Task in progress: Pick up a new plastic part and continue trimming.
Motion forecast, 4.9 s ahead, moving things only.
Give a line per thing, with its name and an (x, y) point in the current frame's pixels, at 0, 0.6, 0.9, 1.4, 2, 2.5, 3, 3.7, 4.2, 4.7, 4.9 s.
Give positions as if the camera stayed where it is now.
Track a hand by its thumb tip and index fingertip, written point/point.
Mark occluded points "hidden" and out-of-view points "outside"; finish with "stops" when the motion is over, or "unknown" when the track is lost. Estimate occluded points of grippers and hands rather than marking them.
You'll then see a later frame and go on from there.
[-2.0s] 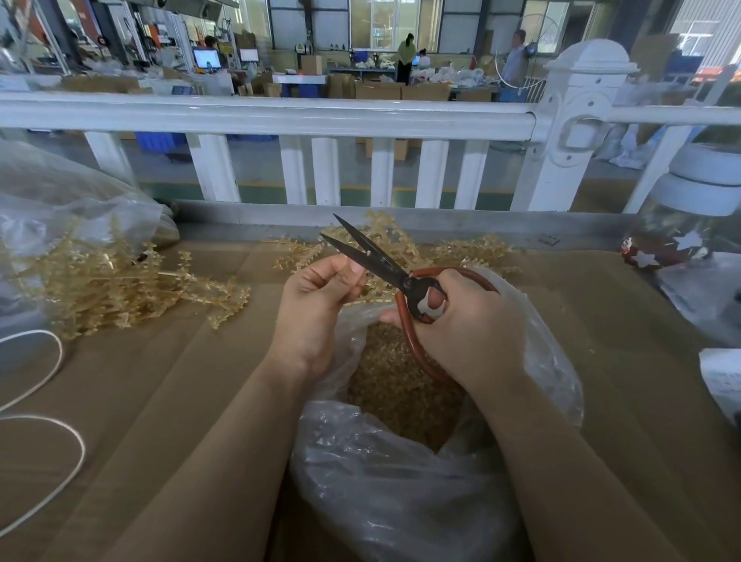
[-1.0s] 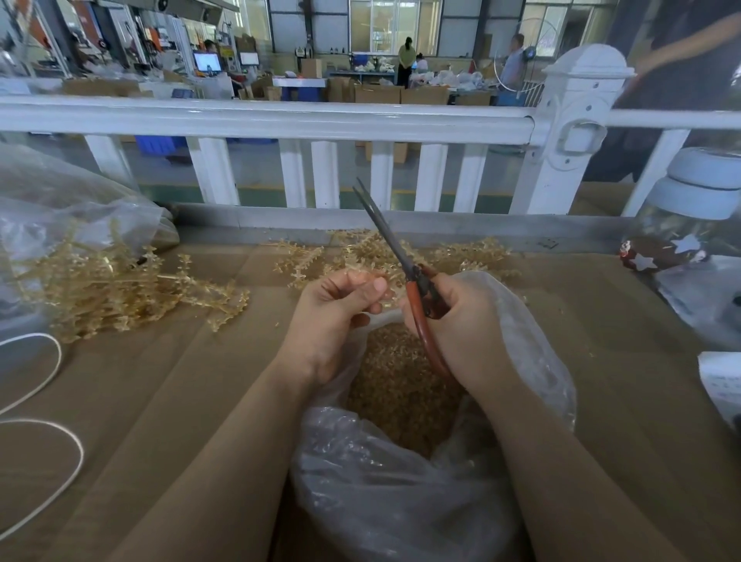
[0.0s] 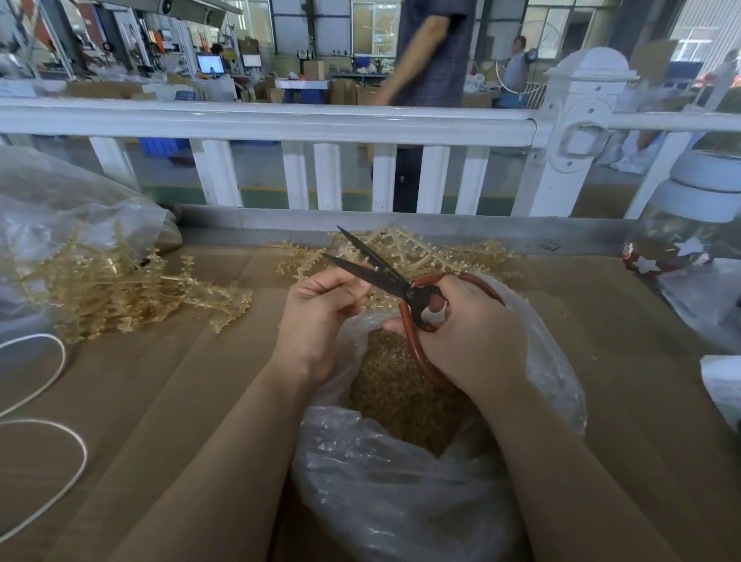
red-handled scissors: (412, 297) (411, 297) (413, 296) (416, 297) (413, 298) (412, 298) (413, 298) (411, 297) (445, 274) (453, 268) (453, 266)
golden plastic sprig: (399, 264) (402, 266) (405, 267) (403, 269) (400, 271) (401, 274) (400, 272) (399, 272) (382, 276) (385, 271) (392, 273)
left hand: (372, 287)/(379, 284) (370, 286)/(380, 280) (376, 286)/(382, 285) (359, 277)/(365, 275) (359, 277)/(360, 281) (360, 284)/(367, 286) (367, 291)/(381, 282) (364, 288)/(373, 287) (335, 264)/(337, 262) (334, 268)/(335, 265) (341, 268)/(343, 263)
right hand: (383, 316)/(425, 304) (384, 316)/(421, 302) (383, 314)/(422, 308) (388, 314)/(423, 303) (386, 314)/(423, 307) (384, 319)/(422, 309) (384, 319)/(420, 304) (384, 317)/(416, 307) (412, 286)/(423, 302) (420, 281)/(432, 289) (417, 284)/(428, 290)

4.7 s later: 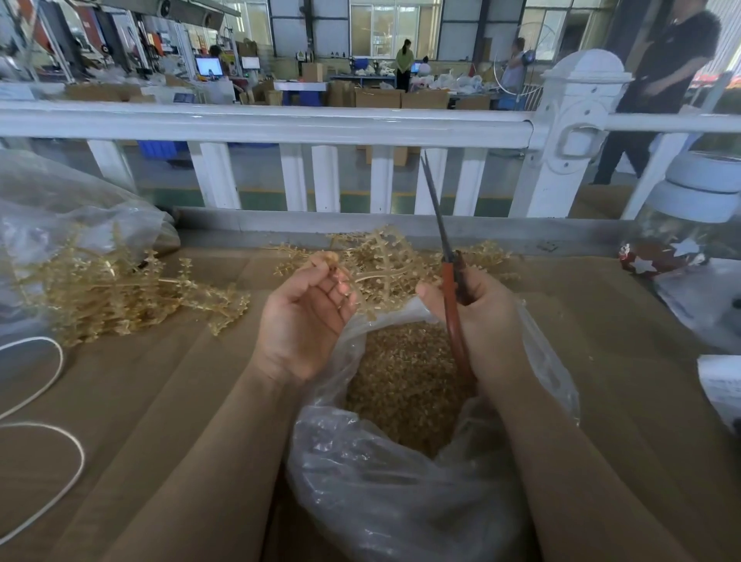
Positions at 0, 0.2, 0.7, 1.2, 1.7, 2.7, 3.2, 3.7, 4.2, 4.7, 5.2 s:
red-handled scissors: (450, 269) (450, 267) (443, 273) (445, 271) (427, 281) (406, 299) (405, 298) (405, 298) (408, 297) (407, 295) (429, 273)
golden plastic sprig: (383, 272) (390, 274) (400, 278) (389, 282) (373, 268) (365, 266) (363, 267) (365, 269) (373, 277) (375, 276) (396, 290)
left hand: (332, 269)/(333, 267) (339, 269)/(342, 264) (367, 289)/(363, 280) (385, 310)/(385, 324) (358, 281)/(369, 265) (365, 282)/(367, 271) (366, 283)/(368, 272) (368, 286)/(370, 273) (376, 293)/(377, 287) (373, 289)/(374, 277) (405, 323)/(406, 311)
right hand: (418, 282)/(429, 289) (415, 285)/(426, 291) (407, 299)/(421, 294) (408, 303)/(418, 292) (390, 303)/(419, 295) (375, 327)/(414, 308) (377, 321)/(417, 310) (376, 321)/(415, 309) (376, 320)/(421, 310) (377, 318)/(411, 307) (404, 292)/(417, 304)

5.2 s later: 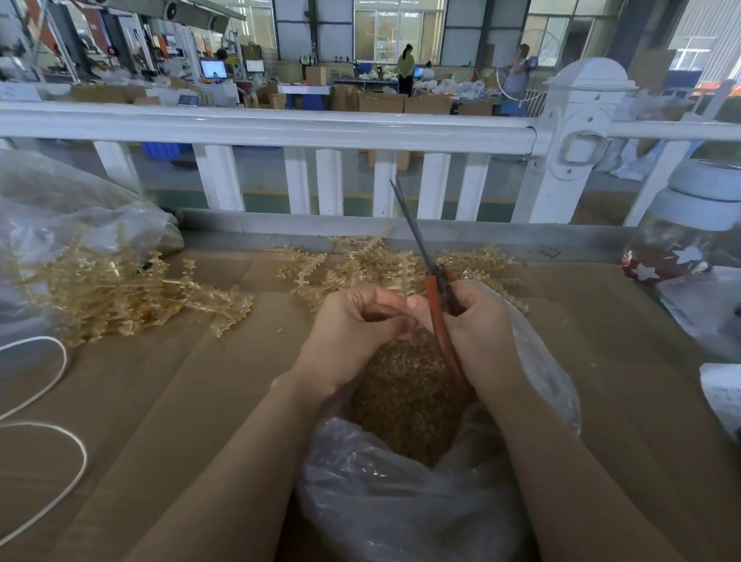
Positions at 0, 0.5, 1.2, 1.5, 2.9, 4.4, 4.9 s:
red-handled scissors: (434, 278) (456, 269) (435, 277) (423, 281) (410, 306) stops
golden plastic sprig: (401, 294) (399, 293) (403, 320) (393, 322) (373, 318) stops
left hand: (409, 328)/(410, 316) (361, 259)/(348, 284) (408, 309)/(409, 302) (392, 298)/(395, 302) (365, 292)/(375, 299) (363, 291)/(369, 285) (353, 281)/(361, 280)
right hand: (409, 297)/(422, 308) (424, 290)/(424, 289) (409, 304)/(412, 305) (391, 300)/(410, 303) (380, 330)/(410, 308) (378, 333)/(408, 315) (376, 338)/(408, 311)

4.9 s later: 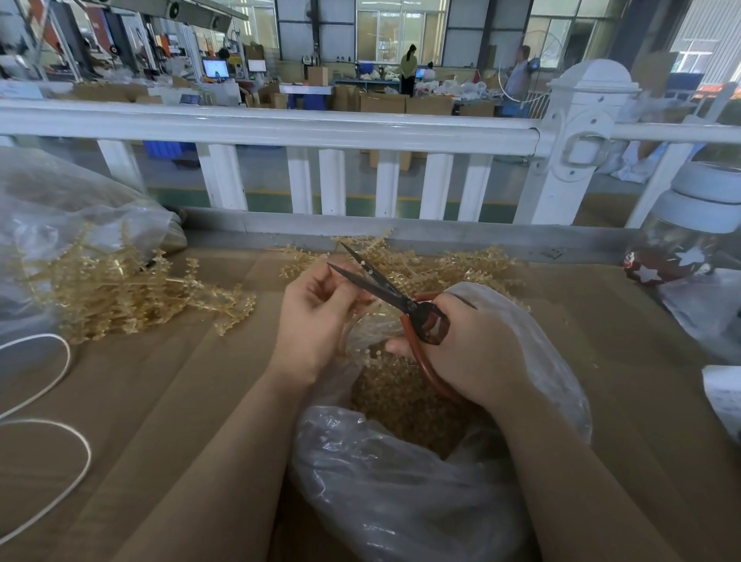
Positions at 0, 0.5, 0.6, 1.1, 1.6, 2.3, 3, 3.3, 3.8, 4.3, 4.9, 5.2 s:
red-handled scissors: (415, 309) (416, 306) (416, 304) (416, 302) (417, 301) (424, 289) (482, 269) (485, 267) (462, 267) (419, 298) stops
golden plastic sprig: (377, 316) (380, 314) (380, 314) (382, 318) (386, 322) (387, 321) (412, 281) (412, 275) (393, 267) (376, 253) (376, 255) (370, 255)
left hand: (357, 280)/(364, 279) (364, 283)/(374, 280) (371, 284)/(379, 282) (374, 282)/(388, 281) (374, 280)/(387, 281) (370, 281)/(379, 284) (378, 279)/(361, 265) (418, 321)/(416, 315) (379, 289)/(381, 288) (368, 278)/(375, 282) stops
right hand: (380, 337)/(412, 311) (383, 333)/(418, 309) (384, 334)/(417, 306) (387, 329)/(415, 308) (384, 329)/(424, 319) (393, 312)/(418, 320) (445, 283)/(433, 295) (445, 278)/(428, 292) (422, 281)/(434, 287) (392, 321)/(418, 300) (390, 320)/(421, 312) (386, 321)/(421, 313)

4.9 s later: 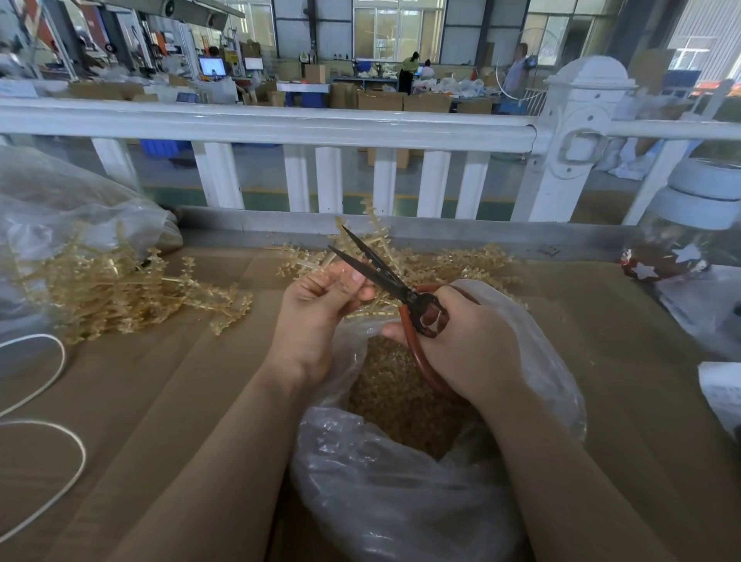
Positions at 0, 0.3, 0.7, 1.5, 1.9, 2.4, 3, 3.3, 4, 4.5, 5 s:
golden plastic sprig: (372, 254) (366, 253) (366, 255) (373, 260) (373, 262) (373, 261) (387, 274) (384, 275) (367, 263) (369, 259) (379, 269)
left hand: (362, 278)/(369, 281) (360, 278)/(367, 280) (366, 282)/(370, 280) (372, 285)/(375, 285) (370, 287)/(372, 286) (371, 285)/(372, 283) (387, 305)/(387, 296) (382, 293)/(384, 292) (345, 269)/(340, 297) (356, 264)/(369, 300) (374, 277)/(387, 292)
right hand: (386, 319)/(418, 311) (383, 320)/(418, 311) (383, 319)/(417, 309) (385, 320)/(421, 313) (384, 321)/(416, 310) (384, 320)/(420, 315) (396, 304)/(407, 313) (396, 306)/(404, 316) (381, 321)/(404, 299) (385, 320)/(406, 310) (384, 325)/(409, 315)

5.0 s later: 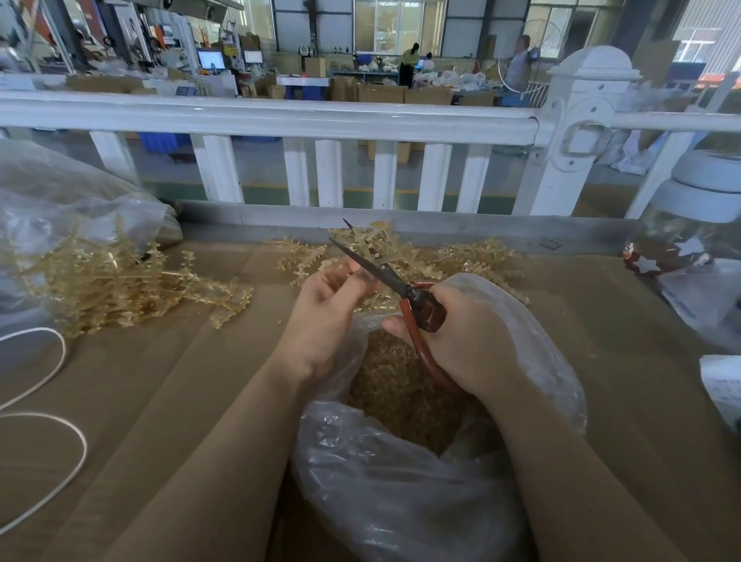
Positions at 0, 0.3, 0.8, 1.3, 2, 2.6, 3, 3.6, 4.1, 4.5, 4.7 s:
red-handled scissors: (412, 295) (410, 298) (410, 300) (410, 298) (432, 275) (414, 291) stops
golden plastic sprig: (380, 262) (378, 265) (367, 260) (349, 253) (398, 285) (382, 280) (375, 267) stops
left hand: (375, 270)/(388, 285) (370, 271)/(382, 287) (355, 269)/(366, 287) (331, 256)/(344, 265) (405, 302)/(407, 299) (375, 280)/(373, 278) (359, 272)/(353, 279) (366, 280)/(362, 278) (370, 282)/(366, 287) (366, 284)/(370, 287) (372, 282)/(371, 289)
right hand: (385, 318)/(410, 308) (384, 323)/(406, 315) (385, 323)/(403, 305) (395, 312)/(408, 318) (407, 293)/(412, 294) (390, 312)/(405, 306) (386, 315)/(417, 299) (386, 313)/(424, 304) (385, 314)/(426, 306) (381, 318)/(417, 300) (381, 316)/(420, 303)

